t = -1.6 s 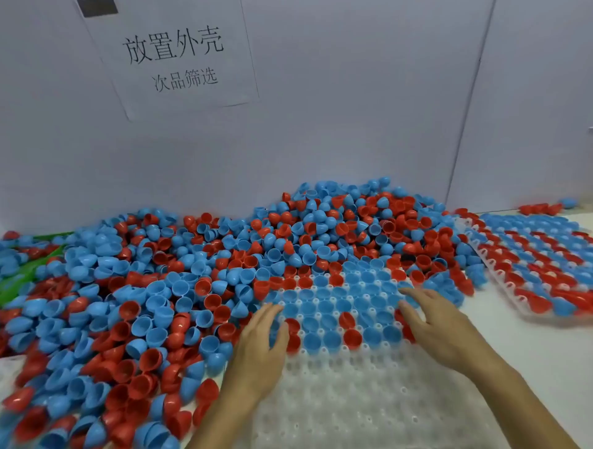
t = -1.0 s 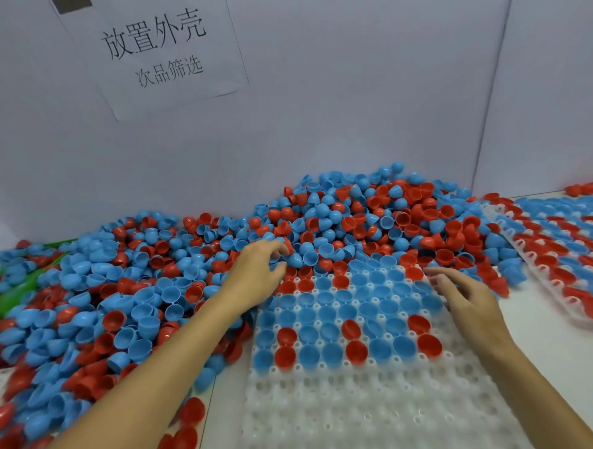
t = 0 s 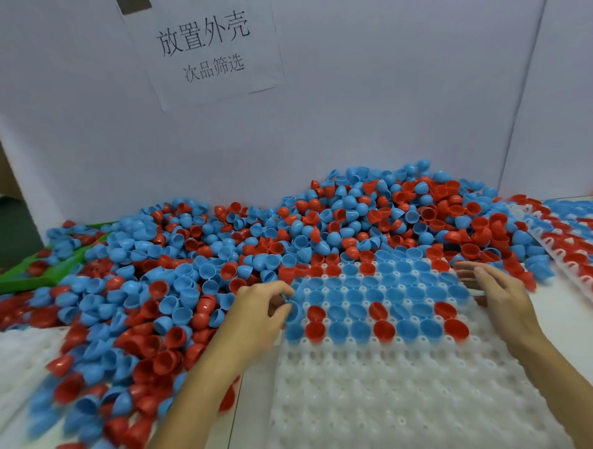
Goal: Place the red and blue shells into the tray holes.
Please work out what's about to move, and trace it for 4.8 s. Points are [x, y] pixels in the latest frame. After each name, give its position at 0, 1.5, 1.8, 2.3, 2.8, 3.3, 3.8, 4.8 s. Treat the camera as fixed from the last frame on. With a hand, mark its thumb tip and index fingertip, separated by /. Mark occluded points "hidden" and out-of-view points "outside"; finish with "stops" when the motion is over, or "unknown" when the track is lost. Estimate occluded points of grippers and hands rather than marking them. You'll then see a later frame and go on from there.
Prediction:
handful of red and blue shells: hidden hidden [308, 219] [263, 194] [236, 244] [242, 269] [253, 272] [241, 296]
blue shell: [285, 301] hidden hidden hidden [292, 354] stops
red shell: hidden hidden hidden hidden hidden hidden [282, 260] [317, 362]
left hand: [289, 302]/[297, 297] [341, 234]/[318, 200] [326, 229]/[313, 202] [277, 178]/[271, 183] [234, 209]/[250, 216] [250, 234]/[272, 238] [249, 235]/[274, 244] [232, 252]/[256, 261]
right hand: [480, 266]/[455, 264] [473, 270]/[452, 264] [472, 271]/[452, 263] [472, 269]/[451, 263] [439, 247]/[425, 238] [276, 249]/[271, 254] [289, 256]/[286, 255] [310, 346]/[306, 341]

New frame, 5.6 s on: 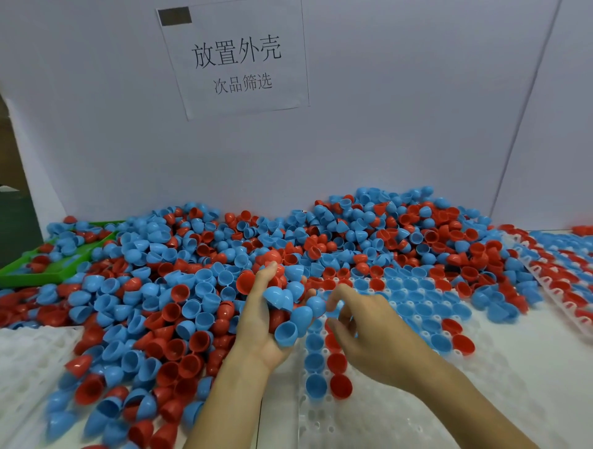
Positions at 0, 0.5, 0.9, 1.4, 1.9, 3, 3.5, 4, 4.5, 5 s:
handful of red and blue shells: [285, 301] [287, 299] [275, 300] [273, 304] [269, 302] [283, 309] stops
blue shell: hidden [315, 314] [302, 303] [299, 300] [309, 266] [363, 387] stops
left hand: [278, 261]/[300, 274] [294, 268]/[311, 279] [278, 266]/[295, 277] [276, 271]/[294, 283] [270, 269]/[286, 276] [283, 273]/[301, 284] [283, 274]/[304, 293] [275, 272]/[299, 280] [282, 275]/[300, 278] [284, 275]/[294, 281]
right hand: [327, 317]/[322, 311] [304, 321]/[299, 305] [306, 297]/[306, 295] [299, 300]/[294, 283] [323, 273]/[315, 255] [354, 373]/[348, 364] [293, 344]/[296, 326] [309, 293]/[301, 286] [312, 292]/[305, 297] [300, 303]/[298, 298]

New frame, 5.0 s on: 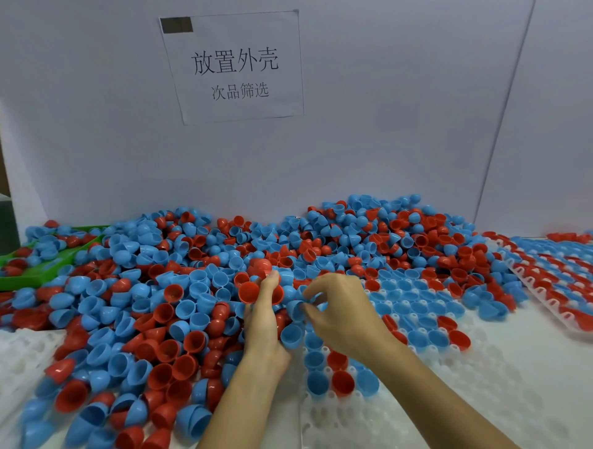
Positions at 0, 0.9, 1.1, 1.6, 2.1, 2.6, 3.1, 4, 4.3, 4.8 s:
handful of red and blue shells: [281, 304] [285, 305] [285, 303] [278, 299] [275, 299] [274, 300] [279, 300] [296, 302] [293, 304] [279, 301]
blue shell: [309, 301] [393, 382] stops
blue shell: hidden hidden [296, 339] [314, 327] [334, 322] [380, 309] [419, 366] [415, 383] stops
red shell: hidden hidden hidden hidden hidden hidden hidden [338, 309] [341, 304] [329, 297]
left hand: [284, 271]/[292, 280] [287, 272]/[303, 284] [290, 272]/[305, 283] [281, 271]/[288, 274] [273, 270]/[286, 278] [276, 272]/[286, 279] [280, 273]/[292, 279] [296, 274]/[318, 276] [289, 271]/[313, 276] [280, 271]/[299, 273]
right hand: [300, 299]/[298, 294] [387, 350]/[378, 359] [304, 319]/[306, 323] [310, 328]/[302, 321] [339, 317]/[323, 315] [380, 292]/[375, 312] [411, 362]/[397, 329] [337, 301]/[331, 299] [343, 297]/[345, 289] [322, 299]/[325, 299]

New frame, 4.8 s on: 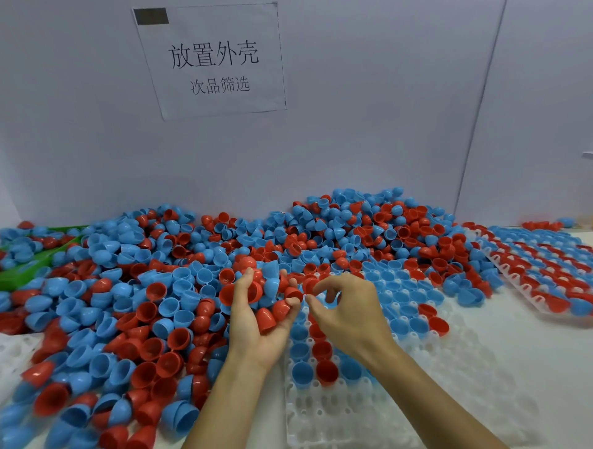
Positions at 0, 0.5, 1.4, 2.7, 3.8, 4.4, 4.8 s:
handful of red and blue shells: [263, 294] [265, 296] [278, 296] [288, 303] [291, 304] stops
red shell: [312, 289] [337, 285] [419, 366] stops
blue shell: hidden hidden hidden [323, 290] [439, 284] [458, 322] [459, 323]
left hand: [263, 265]/[282, 267] [268, 267]/[286, 268] [283, 271]/[297, 270] [300, 274]/[313, 280] [298, 278]/[309, 279] [300, 278]/[308, 277] [304, 277]/[314, 279]
right hand: [306, 292]/[308, 291] [330, 279]/[332, 284] [385, 324]/[374, 320] [321, 284]/[323, 285] [429, 286]/[425, 275] [452, 318]/[436, 309] [378, 280]/[366, 269]

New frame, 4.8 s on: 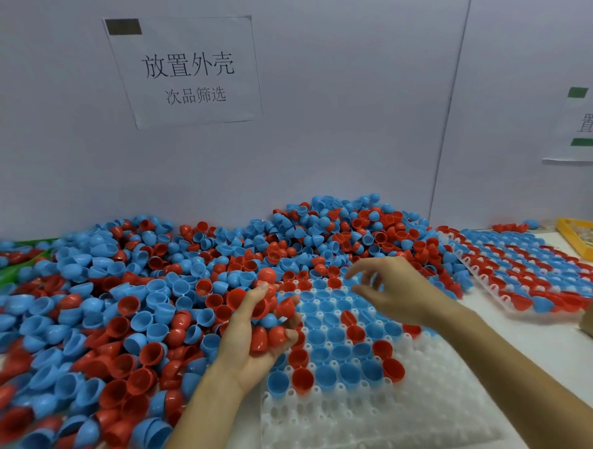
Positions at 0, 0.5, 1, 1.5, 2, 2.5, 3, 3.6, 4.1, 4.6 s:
handful of red and blue shells: [267, 315] [274, 314] [265, 310] [266, 314] [269, 314] [282, 317] [275, 319] [272, 318] [272, 319] [276, 322]
red shell: hidden [294, 312] [298, 293] [327, 293] [414, 367] stops
red shell: hidden hidden hidden hidden hidden [292, 282] [300, 280] [296, 286] [301, 285] [311, 290]
left hand: [278, 285]/[290, 287] [289, 290]/[300, 287] [275, 283]/[283, 277] [281, 288]/[286, 283] [278, 291]/[286, 284] [300, 306]/[303, 292] [295, 299]/[298, 282] [291, 301]/[294, 284] [288, 298]/[298, 288] [295, 303]/[304, 290]
right hand: [352, 286]/[340, 275] [296, 301]/[292, 303] [308, 293]/[295, 277] [328, 284]/[318, 282] [404, 355]/[394, 349] [322, 287]/[321, 285] [303, 280]/[295, 276] [305, 275]/[317, 309] [308, 269]/[303, 294] [306, 288]/[300, 296]

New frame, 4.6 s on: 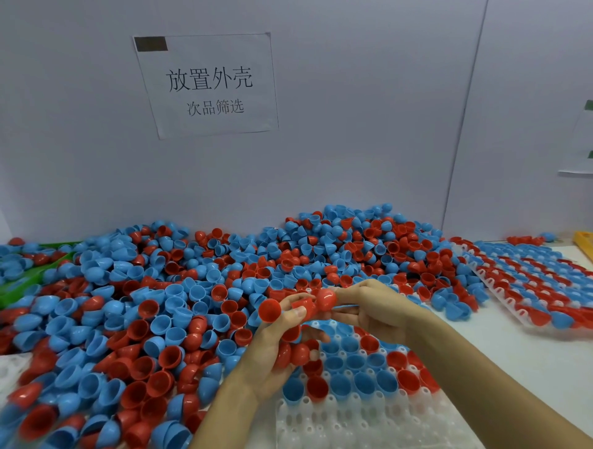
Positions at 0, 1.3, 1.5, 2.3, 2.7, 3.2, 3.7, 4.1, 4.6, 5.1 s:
handful of red and blue shells: [292, 330] [288, 328] [290, 327] [286, 326] [275, 323] [276, 323] stops
red shell: [326, 299] [451, 376] [451, 376] [451, 376] [451, 376] [451, 376] [451, 376] [451, 376] hidden hidden
red shell: hidden hidden [310, 307] [386, 304] [477, 368] [475, 375] stops
red shell: [270, 310] [265, 307] [265, 306] [277, 302] [265, 297] [264, 293] [269, 294] [276, 292] [280, 288] [293, 301]
left hand: [312, 311]/[319, 299] [306, 308]/[311, 297] [305, 306]/[316, 295] [314, 308]/[305, 315] [294, 296]/[294, 303] [290, 292]/[295, 304] [291, 292]/[292, 306] [282, 286]/[292, 310] [299, 297]/[297, 291] [308, 317]/[305, 292]
right hand: [322, 296]/[314, 304] [445, 367]/[427, 357] [403, 327]/[386, 313] [379, 303]/[380, 306] [461, 361]/[454, 358] [463, 355]/[443, 346] [451, 355]/[448, 357] [442, 333]/[443, 342] [306, 293]/[310, 315] [293, 304]/[300, 316]

